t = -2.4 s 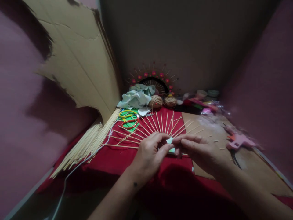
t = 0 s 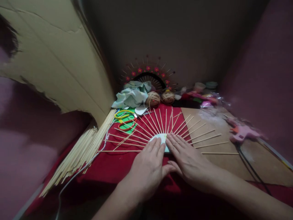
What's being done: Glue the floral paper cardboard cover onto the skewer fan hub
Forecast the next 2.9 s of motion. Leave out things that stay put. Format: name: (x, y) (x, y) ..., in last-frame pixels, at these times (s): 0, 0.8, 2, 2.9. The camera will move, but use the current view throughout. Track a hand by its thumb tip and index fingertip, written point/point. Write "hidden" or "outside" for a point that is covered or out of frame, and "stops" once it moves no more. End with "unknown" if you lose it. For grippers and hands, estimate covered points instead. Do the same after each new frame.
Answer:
left hand: (173, 168)/(164, 142) (175, 168)/(166, 139) (167, 162)/(162, 140) (133, 139)/(135, 130)
right hand: (169, 160)/(165, 140) (168, 164)/(165, 139) (187, 158)/(180, 134) (139, 145)/(140, 125)

